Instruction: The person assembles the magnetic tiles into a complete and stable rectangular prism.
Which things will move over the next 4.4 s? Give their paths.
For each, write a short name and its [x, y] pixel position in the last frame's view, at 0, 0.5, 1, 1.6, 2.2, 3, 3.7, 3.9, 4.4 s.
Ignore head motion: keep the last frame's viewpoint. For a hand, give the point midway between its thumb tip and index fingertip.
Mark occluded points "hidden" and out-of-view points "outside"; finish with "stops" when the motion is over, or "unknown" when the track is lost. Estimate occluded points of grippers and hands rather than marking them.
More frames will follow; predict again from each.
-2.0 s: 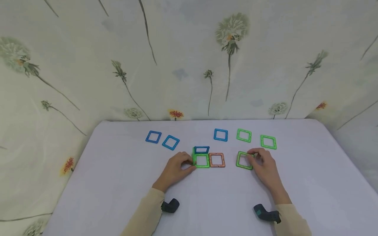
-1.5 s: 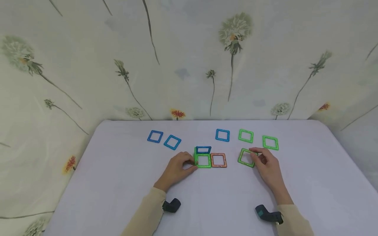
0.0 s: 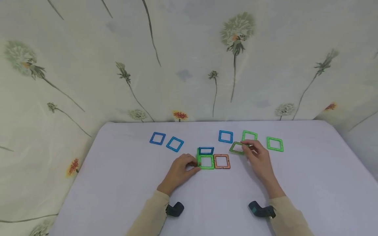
dark green square magnetic tile: [238, 149] [230, 145] [226, 143] [223, 141] [220, 142] stops
partly built magnetic tile box: [213, 159] [213, 158] [212, 155] [211, 152] stops
left hand: [206, 165] [206, 163] [206, 161] [205, 158] stops
right hand: [247, 143] [239, 139] [236, 138] [232, 137] [229, 138] [228, 138] [228, 138] [228, 138] [231, 138]

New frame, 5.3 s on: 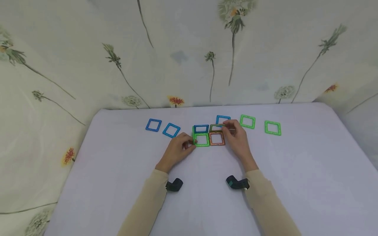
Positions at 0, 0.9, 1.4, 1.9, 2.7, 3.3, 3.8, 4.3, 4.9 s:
blue square magnetic tile: [223, 121] [223, 121] [223, 121] [223, 121] [223, 121] [229, 128] [229, 126] [236, 123] [240, 122]
right hand: [229, 125] [229, 125] [228, 126] [230, 125] [231, 127] [231, 129] [232, 126] [241, 121] [246, 119]

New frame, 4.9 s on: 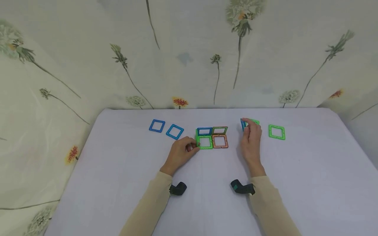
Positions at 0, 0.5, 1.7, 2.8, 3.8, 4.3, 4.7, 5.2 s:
blue square magnetic tile: [244, 125] [245, 125] [240, 133] [237, 136] [235, 138] stops
right hand: [250, 122] [250, 123] [246, 125] [242, 128] [241, 128] stops

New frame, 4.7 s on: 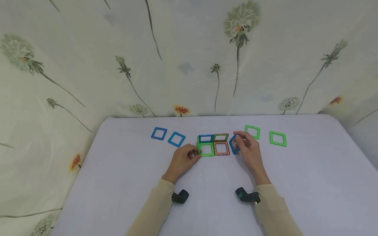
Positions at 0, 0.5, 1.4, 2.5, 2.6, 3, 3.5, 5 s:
right hand: [241, 134] [240, 134] [238, 134] [236, 135] [236, 135] [236, 135] [237, 134] [252, 134]

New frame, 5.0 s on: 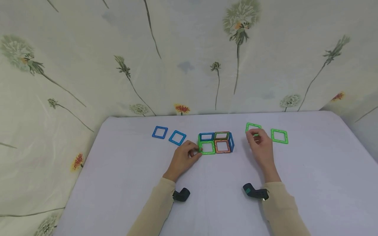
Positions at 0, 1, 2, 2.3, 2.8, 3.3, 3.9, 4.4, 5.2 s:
light green square magnetic tile: [253, 130] [255, 134] [263, 132] [264, 130] [260, 126] [254, 124] [247, 124] [241, 127] [231, 132]
right hand: [253, 132] [255, 136] [273, 130] [276, 129] [274, 126] [269, 124] [263, 124] [257, 126] [246, 128]

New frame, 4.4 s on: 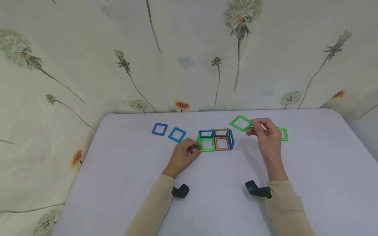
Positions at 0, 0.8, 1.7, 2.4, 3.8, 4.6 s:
light green square magnetic tile: [242, 123] [231, 128] [218, 134] [211, 140] [207, 144] [207, 144]
right hand: [257, 122] [247, 124] [233, 131] [226, 137] [221, 141] [221, 141]

